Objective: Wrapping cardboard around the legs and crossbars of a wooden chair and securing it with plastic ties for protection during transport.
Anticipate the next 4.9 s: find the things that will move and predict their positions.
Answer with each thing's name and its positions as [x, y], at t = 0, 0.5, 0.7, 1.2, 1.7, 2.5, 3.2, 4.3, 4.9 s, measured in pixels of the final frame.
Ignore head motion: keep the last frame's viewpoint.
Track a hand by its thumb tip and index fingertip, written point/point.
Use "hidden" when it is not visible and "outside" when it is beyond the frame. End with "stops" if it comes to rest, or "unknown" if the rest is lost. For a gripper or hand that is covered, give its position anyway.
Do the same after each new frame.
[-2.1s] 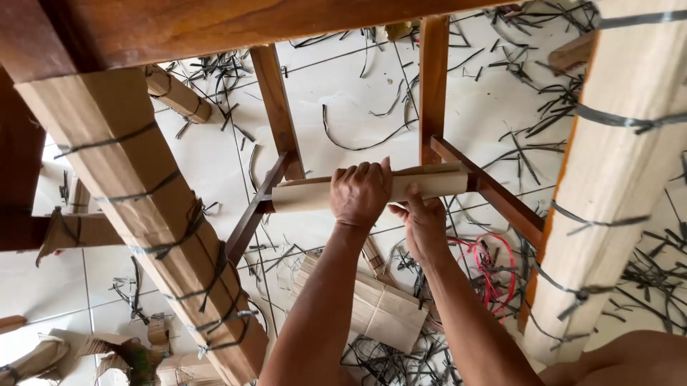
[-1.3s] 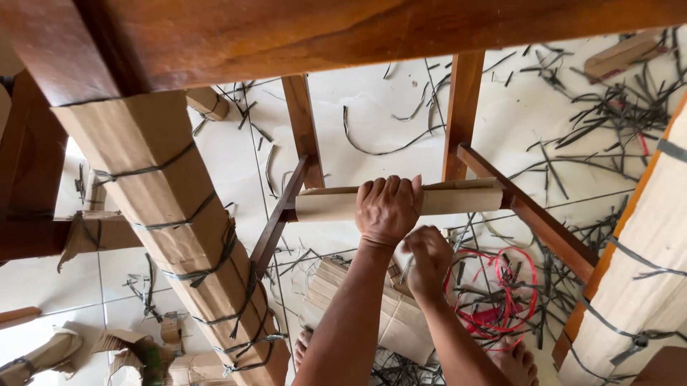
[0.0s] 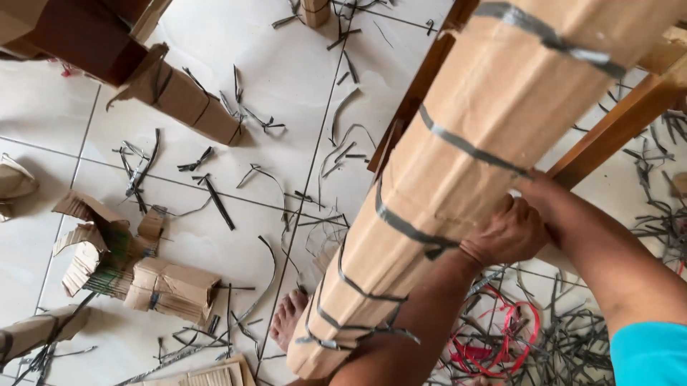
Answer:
brown cardboard strip: [510, 225] [535, 263] [559, 278] [579, 300] [544, 282] [574, 318] outside stops
dark gray plastic tie: [514, 193] [619, 267] [542, 309] [505, 310] [508, 262] [603, 269] [637, 290] [626, 327] [626, 312]
left hand: [538, 224]/[527, 230] [553, 240]/[529, 244] [570, 238]/[538, 243] [573, 290]/[540, 258] [559, 247]/[522, 247] [555, 266]/[548, 260] [592, 287]/[561, 265] [615, 347]/[577, 352] [607, 363]/[575, 355]
right hand: [480, 154]/[483, 144] [617, 292]/[616, 296] [540, 349]/[515, 350] [524, 310]/[508, 296] [510, 269]/[497, 256] [606, 320]/[586, 308] [635, 337]/[612, 323] [686, 384]/outside [665, 381]/[664, 367]

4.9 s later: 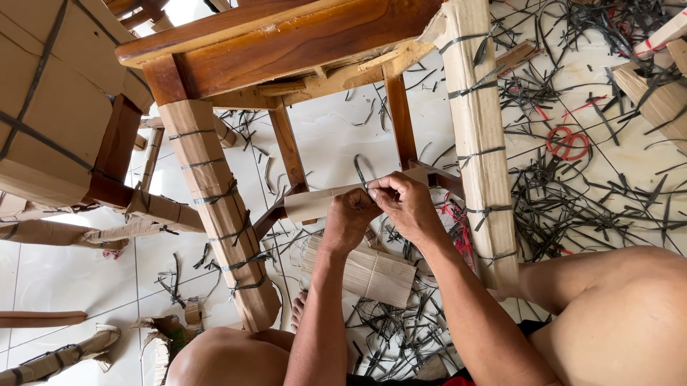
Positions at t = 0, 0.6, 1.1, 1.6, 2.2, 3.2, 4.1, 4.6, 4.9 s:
dark gray plastic tie: [362, 177] [365, 172] [364, 172] [369, 175] [368, 177] [358, 211] [375, 196] [417, 190] [397, 194]
left hand: [384, 207]/[372, 214] [362, 190]/[366, 189] [363, 185]/[367, 186] [364, 193]/[367, 190] [363, 198]/[368, 197] [303, 175]/[308, 176] [366, 192]/[372, 194] [403, 191]/[394, 171] [401, 173]/[391, 179]
right hand: [371, 192]/[369, 187] [376, 194]/[369, 189] [371, 197]/[367, 194] [375, 200]/[371, 196] [374, 199]/[372, 197] [402, 255]/[406, 256] [393, 190]/[380, 208] [415, 191]/[409, 201] [410, 190]/[403, 192]

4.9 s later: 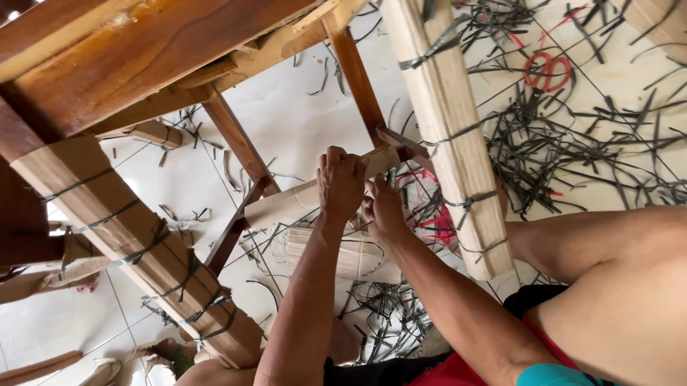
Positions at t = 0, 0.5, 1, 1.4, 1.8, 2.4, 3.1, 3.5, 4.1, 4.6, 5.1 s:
dark gray plastic tie: [367, 184] [367, 205] [361, 204] [364, 199] [362, 192] [353, 192] [348, 193] [353, 192] [345, 192] [350, 192] [354, 192]
left hand: [366, 160]/[357, 168] [356, 163]/[337, 142] [340, 167]/[333, 163] [298, 187]/[301, 179] [331, 201]/[324, 181] [335, 193]/[315, 175] [321, 178]/[316, 170] [341, 189]/[319, 171] [329, 180]/[329, 178] [347, 183]/[337, 171] [356, 166]/[351, 166]
right hand: [381, 177]/[374, 181] [375, 170]/[371, 168] [377, 162]/[365, 163] [377, 165]/[371, 168] [380, 174]/[374, 174] [377, 170]/[364, 168] [377, 166]/[371, 167] [373, 166]/[368, 166] [374, 165]/[362, 156] [376, 166]/[363, 158] [377, 173]/[366, 165]

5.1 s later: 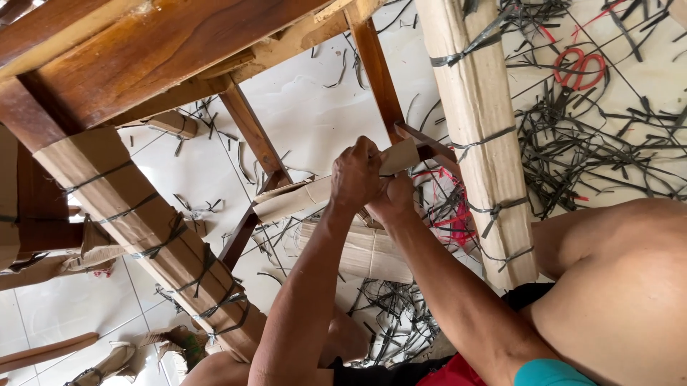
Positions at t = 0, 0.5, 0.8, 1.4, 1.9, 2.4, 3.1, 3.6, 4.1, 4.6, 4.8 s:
left hand: [379, 158]/[374, 157] [384, 156]/[370, 161] [382, 149]/[368, 160] [354, 182]/[335, 174] [327, 186]/[308, 186] [326, 173]/[315, 180] [372, 183]/[365, 156] [361, 172]/[361, 168] [364, 187]/[360, 159] [364, 184]/[358, 159] [360, 174]/[355, 157]
right hand: [396, 166]/[385, 157] [399, 165]/[387, 158] [395, 162]/[384, 165] [384, 145]/[384, 158] [383, 144]/[381, 157] [382, 146]/[381, 157] [385, 145]/[381, 158] [384, 145]/[382, 163] [381, 140]/[379, 160] [373, 137]/[374, 167] [378, 142]/[379, 169]

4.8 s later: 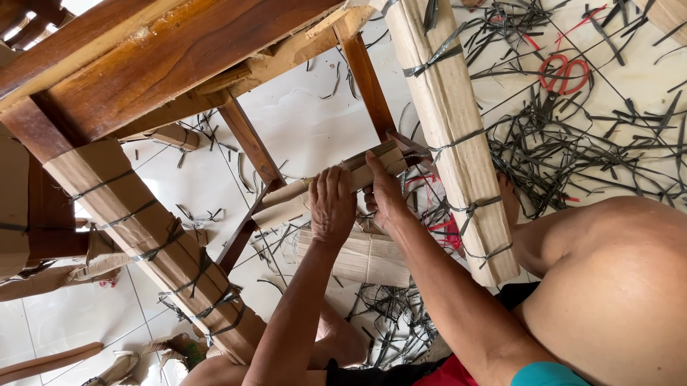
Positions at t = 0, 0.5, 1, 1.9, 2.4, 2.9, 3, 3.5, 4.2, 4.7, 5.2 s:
brown cardboard strip: [330, 186] [329, 190] [330, 194] [327, 194] [329, 192] [330, 191] [330, 191] [329, 192] [325, 200] stops
dark gray plastic tie: hidden [376, 220] [380, 175] [377, 170] [376, 172] [385, 167] [383, 168] [404, 165] [382, 154] [387, 156] hidden
left hand: [352, 185]/[346, 168] [348, 199]/[346, 177] [363, 195]/[352, 175] [374, 177]/[355, 176] [367, 183]/[358, 172] [359, 175]/[358, 172] [360, 179]/[357, 174] [360, 191]/[355, 176] [372, 175]/[354, 175] [380, 161]/[358, 184] [369, 153]/[355, 183]
right hand: [368, 153]/[370, 179] [373, 165]/[381, 184] [376, 173]/[375, 183] [396, 171]/[389, 177] [369, 177]/[371, 183] [373, 171]/[378, 177] [372, 171]/[377, 180] [387, 177]/[400, 154] [384, 162]/[385, 172] [392, 169]/[393, 176] [400, 172]/[394, 184]

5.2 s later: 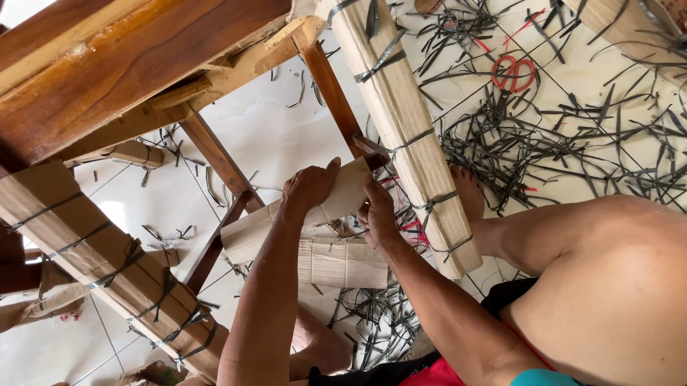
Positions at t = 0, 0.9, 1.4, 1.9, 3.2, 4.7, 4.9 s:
dark gray plastic tie: hidden hidden hidden hidden [349, 215] [349, 238] [351, 232]
left hand: [336, 159]/[327, 190] [330, 158]/[326, 188] [343, 156]/[338, 186] [356, 178]/[338, 183] [338, 191]/[330, 181] [343, 172]/[344, 168] [343, 173]/[345, 168]
right hand: [368, 176]/[363, 188] [361, 189]/[360, 185] [357, 187]/[362, 191] [361, 189]/[365, 195] [354, 172]/[362, 176] [351, 184]/[354, 194] [350, 183]/[358, 192]

